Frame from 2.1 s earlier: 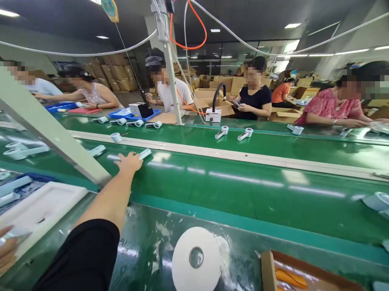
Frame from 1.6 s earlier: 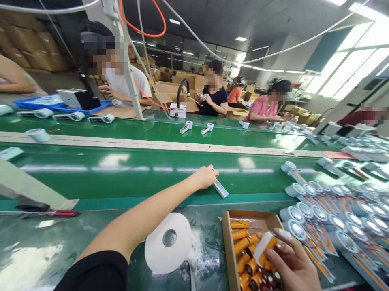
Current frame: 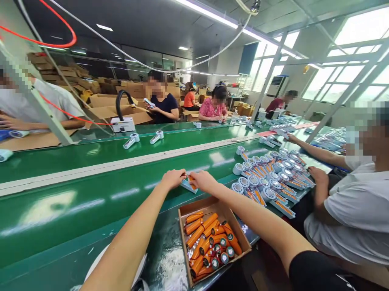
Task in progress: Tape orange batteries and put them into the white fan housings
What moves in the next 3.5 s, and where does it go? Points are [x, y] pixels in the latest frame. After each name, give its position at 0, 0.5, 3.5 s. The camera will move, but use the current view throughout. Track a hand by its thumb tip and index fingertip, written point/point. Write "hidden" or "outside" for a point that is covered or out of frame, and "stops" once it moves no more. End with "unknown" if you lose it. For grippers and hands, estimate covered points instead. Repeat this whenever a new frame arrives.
white fan housing: [187, 184] [189, 178] [233, 156]
orange battery: [192, 181] [192, 178] [235, 159]
right hand: [189, 183]/[189, 179] [191, 180]/[188, 177] [213, 224]/[210, 220]

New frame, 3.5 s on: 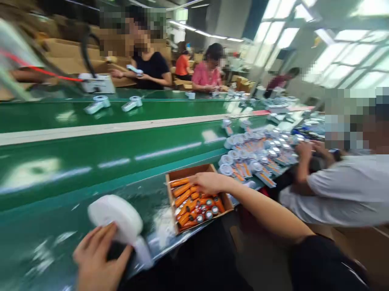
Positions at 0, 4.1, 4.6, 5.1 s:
white fan housing: hidden outside outside [88, 149]
orange battery: [181, 183] [209, 193] [207, 194] [206, 195]
right hand: [201, 189]/[198, 186] [205, 197]/[208, 189] unknown

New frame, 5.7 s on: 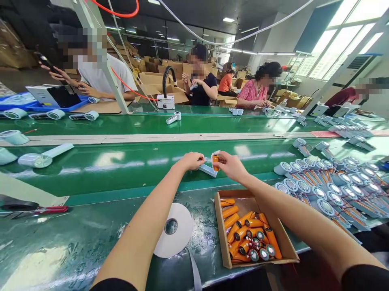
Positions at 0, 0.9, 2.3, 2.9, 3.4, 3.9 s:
white tape roll: [173, 229] [173, 229] [185, 216] [206, 229] [220, 233] [203, 259]
white fan housing: [205, 167] [211, 164] [283, 162] stops
orange battery: [216, 162] [214, 165] [287, 168] stops
orange battery: hidden hidden hidden [247, 208] [257, 234] [321, 222]
left hand: [204, 163]/[204, 164] [210, 158]/[210, 159] [201, 232]/[194, 212] [199, 251]/[209, 232] [198, 254]/[230, 248] outside/[216, 265]
right hand: [216, 165]/[214, 158] [216, 168]/[218, 165] [257, 281]/[262, 281] [255, 212]/[247, 209] [254, 237]/[255, 231] [312, 220]/[315, 205]

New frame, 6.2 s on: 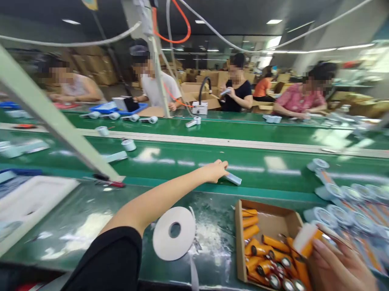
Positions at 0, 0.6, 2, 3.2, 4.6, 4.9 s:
white tape roll: [174, 232] [174, 232] [181, 228] [225, 256] [181, 223] [181, 223]
white fan housing: [229, 175] [241, 178] [306, 180] stops
white fan housing: [112, 158] [112, 158] [112, 158] [112, 158] [142, 164] [193, 160]
orange battery: hidden [257, 173] [313, 187] stops
orange battery: hidden hidden [250, 212] [304, 245] hidden [360, 244]
left hand: [215, 176]/[221, 173] [233, 176]/[232, 176] [172, 252]/[185, 227] [210, 276]/[226, 268] [152, 174]/[152, 171] [192, 165]/[191, 164]

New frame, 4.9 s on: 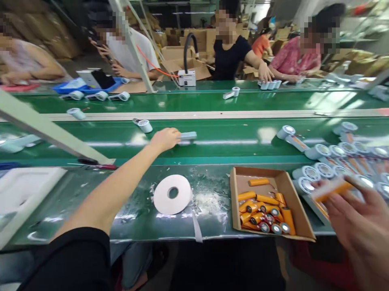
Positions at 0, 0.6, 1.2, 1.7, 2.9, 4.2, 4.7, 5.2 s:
white tape roll: [173, 194] [173, 194] [173, 194] [175, 188] [219, 209] [175, 203] stops
white fan housing: [181, 137] [226, 154] [227, 146] hidden [296, 138] stops
white fan housing: hidden hidden hidden [92, 138] [92, 138] [92, 138] [144, 128] [185, 119]
orange battery: [333, 190] [233, 150] [229, 150] hidden [305, 142] stops
orange battery: hidden hidden hidden hidden [302, 184] hidden hidden [289, 187]
left hand: [181, 142]/[180, 141] [225, 148]/[224, 150] [227, 147]/[228, 145] [172, 210]/[176, 195] [209, 223]/[220, 214] [149, 150]/[145, 141] unknown
right hand: [321, 192]/[340, 178] [235, 154]/[230, 149] [234, 155]/[232, 152] unknown

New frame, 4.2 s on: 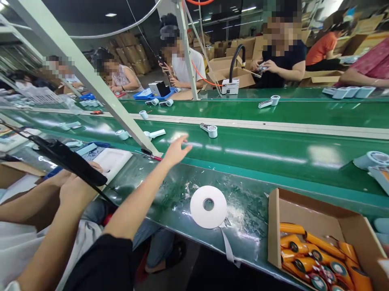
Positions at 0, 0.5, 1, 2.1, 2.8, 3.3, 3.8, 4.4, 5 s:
white tape roll: [208, 206] [208, 206] [208, 206] [208, 206] [208, 206] [208, 190] [212, 190] [239, 211] [256, 236]
white fan housing: [154, 134] [192, 128] [231, 122] [290, 162] [288, 159] [332, 156] stops
orange battery: hidden hidden [374, 230] [299, 160] [294, 167] [342, 164] stops
orange battery: hidden hidden [284, 215] [284, 215] [284, 215] [284, 215] [284, 215] [287, 213] [348, 245]

